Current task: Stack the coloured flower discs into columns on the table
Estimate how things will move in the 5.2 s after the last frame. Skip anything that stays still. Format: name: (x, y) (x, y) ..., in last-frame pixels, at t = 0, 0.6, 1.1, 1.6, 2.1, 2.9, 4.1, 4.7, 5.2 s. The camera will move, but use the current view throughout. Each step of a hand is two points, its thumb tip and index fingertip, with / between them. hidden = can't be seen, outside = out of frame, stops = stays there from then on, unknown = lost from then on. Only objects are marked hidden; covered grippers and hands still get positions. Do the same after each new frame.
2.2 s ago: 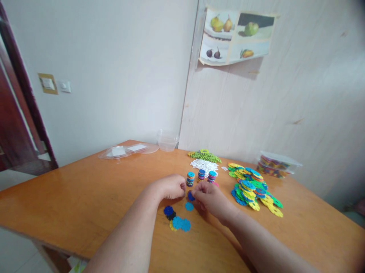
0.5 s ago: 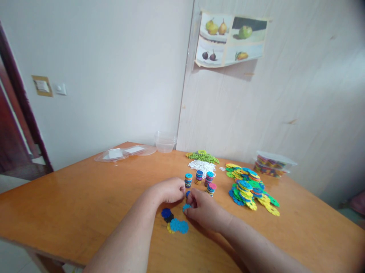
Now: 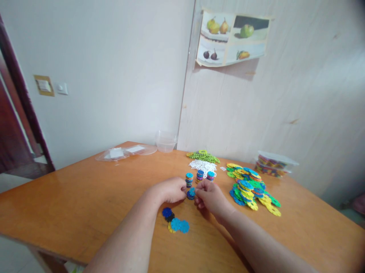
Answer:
right hand: (195, 191)/(198, 190) (194, 198)/(191, 198) (195, 197)/(191, 197) (199, 193)/(198, 196) (196, 192)/(196, 195) (196, 199)/(197, 199) (194, 195)/(192, 196) (193, 198)/(191, 197) (194, 197)/(194, 193)

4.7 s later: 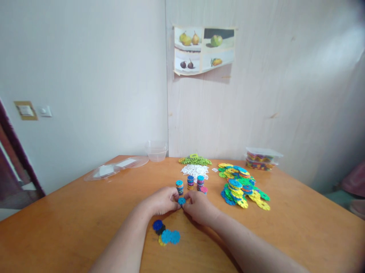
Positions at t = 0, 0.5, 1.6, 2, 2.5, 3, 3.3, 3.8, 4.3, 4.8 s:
light blue flower disc: (175, 237) (175, 237) (181, 204) (182, 201) (182, 201) (182, 201) hidden hidden hidden hidden
light blue flower disc: (167, 237) (167, 237) (167, 237) (167, 237) (167, 237) (171, 238) (181, 199) stops
left hand: (180, 208)/(179, 204) (178, 209)/(179, 204) (176, 208)/(175, 204) (178, 206)/(173, 207) (174, 207)/(174, 205) (174, 206)/(175, 205) (176, 206)/(175, 207) (176, 205)/(172, 207) (175, 207)/(176, 206) (174, 207)/(176, 205)
right hand: (185, 205)/(184, 205) (186, 204)/(186, 200) (184, 204)/(185, 202) (185, 200)/(188, 198) (174, 223)/(175, 222) (173, 236)/(177, 231) (184, 196)/(187, 201) (187, 200)/(188, 196) (175, 215)/(177, 214) (169, 238)/(174, 231)

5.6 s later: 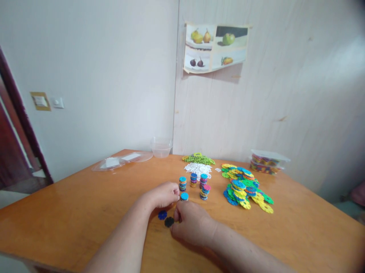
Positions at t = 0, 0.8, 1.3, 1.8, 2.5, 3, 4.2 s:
yellow flower disc: hidden (176, 219) (187, 193) (184, 196) (184, 197) (184, 197) hidden
black flower disc: (169, 221) (169, 221) (169, 221) (169, 221) (168, 226) (184, 194) (185, 196)
right hand: (179, 229)/(178, 225) (180, 224)/(179, 219) (192, 194)/(192, 190) (189, 196)/(189, 196) (174, 223)/(176, 220) (188, 192)/(190, 198) (173, 215)/(171, 217)

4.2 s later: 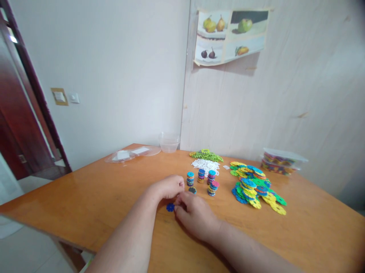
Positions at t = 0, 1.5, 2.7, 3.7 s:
dark blue flower disc: (171, 207) (191, 190) stops
left hand: (181, 194)/(182, 194) (187, 195)/(185, 198) (185, 195)/(185, 196) (179, 187)/(176, 188)
right hand: (180, 208)/(178, 209) (195, 190)/(196, 190) (197, 189)/(195, 181) (192, 217)/(191, 219)

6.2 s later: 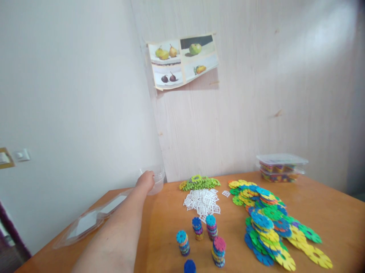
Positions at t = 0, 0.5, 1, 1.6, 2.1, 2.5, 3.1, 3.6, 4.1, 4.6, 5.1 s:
clear plastic container: (153, 180) (151, 176) (145, 184) outside outside outside outside outside outside outside outside
left hand: (152, 177)/(154, 178) (150, 171)/(149, 171) (140, 195)/(141, 191) outside outside outside outside outside outside outside outside

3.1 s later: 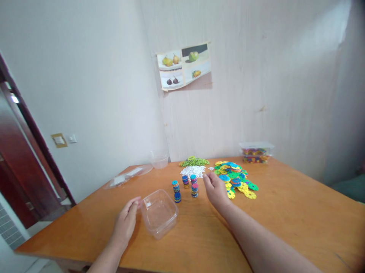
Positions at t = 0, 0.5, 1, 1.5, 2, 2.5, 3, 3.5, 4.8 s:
clear plastic container: (159, 212) (162, 214) (165, 217) (164, 216) (168, 217) (170, 219) (172, 220) (173, 220) (174, 216)
left hand: (137, 201)/(140, 199) (142, 201)/(145, 205) (143, 203)/(145, 209) (143, 203)/(145, 208) (147, 204)/(148, 212) (150, 206)/(149, 216) (150, 206)/(150, 215) (150, 206)/(150, 216) (143, 191)/(145, 197)
right hand: (205, 176)/(206, 184) (199, 182)/(202, 190) (196, 184)/(197, 191) (192, 195)/(193, 199) (192, 201)/(193, 204) (193, 201)/(193, 205) (193, 201)/(194, 206) (187, 199)/(196, 207) (187, 195)/(196, 204)

